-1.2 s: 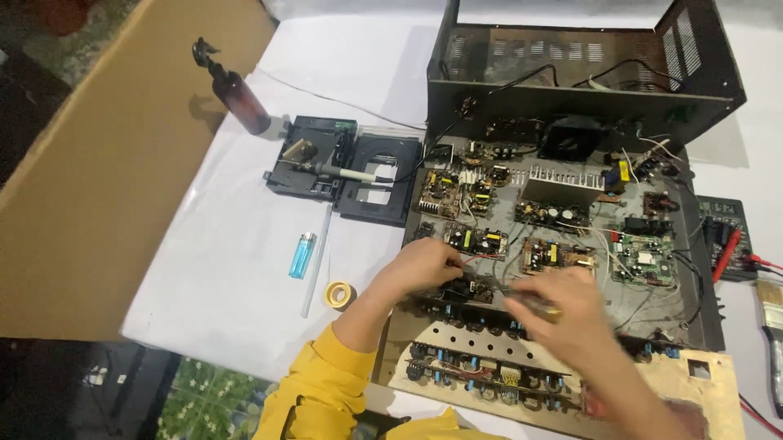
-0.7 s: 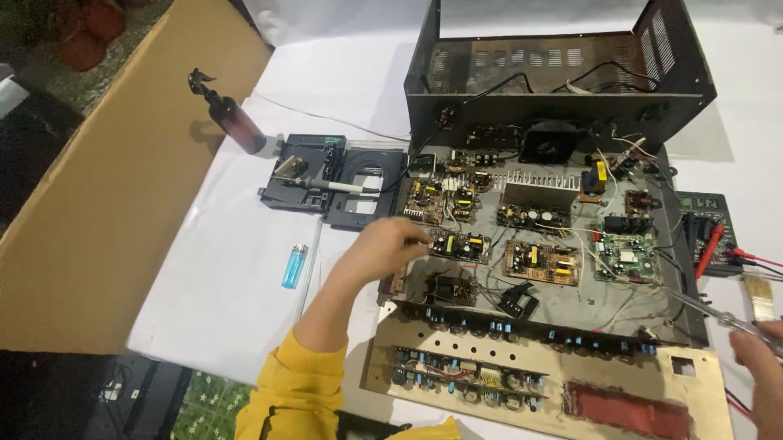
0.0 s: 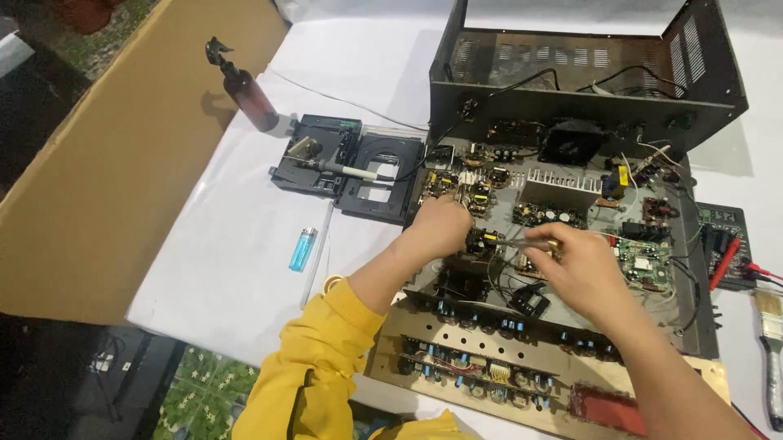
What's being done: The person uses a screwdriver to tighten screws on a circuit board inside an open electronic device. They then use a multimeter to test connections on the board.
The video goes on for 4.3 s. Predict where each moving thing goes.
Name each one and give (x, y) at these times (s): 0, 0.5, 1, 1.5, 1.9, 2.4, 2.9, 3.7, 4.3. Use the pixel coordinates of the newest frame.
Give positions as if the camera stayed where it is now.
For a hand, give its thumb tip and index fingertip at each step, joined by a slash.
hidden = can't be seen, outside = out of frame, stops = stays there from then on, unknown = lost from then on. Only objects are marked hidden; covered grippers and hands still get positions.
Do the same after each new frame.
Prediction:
clear-handled screwdriver: (529, 243) (514, 234) outside outside (748, 373) (734, 336) (743, 349) stops
right hand: (528, 251)/(523, 237) (487, 242)/(506, 241) outside (782, 389)/(768, 358) (764, 405)/(714, 374) (722, 352)/(732, 333) (748, 342)/(752, 331) (753, 324)/(741, 317) outside

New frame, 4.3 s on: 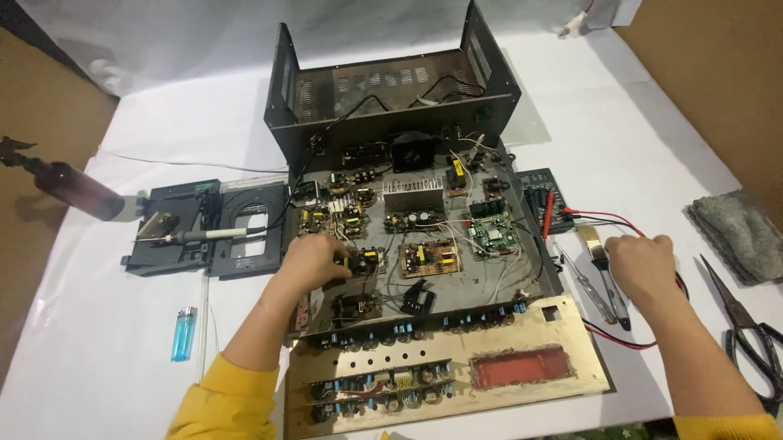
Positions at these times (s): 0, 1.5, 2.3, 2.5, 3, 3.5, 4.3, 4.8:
red and black multimeter probes: (546, 213) (547, 202) (561, 179) (558, 182) (555, 182) (547, 188) (608, 172) (591, 209)
right hand: (626, 253)/(617, 257) (558, 229)/(544, 219) (549, 191)/(564, 199) (550, 200)/(559, 199) (556, 199)/(552, 193) (543, 193)/(556, 190) (610, 178)/(611, 188) (581, 215)/(595, 204)

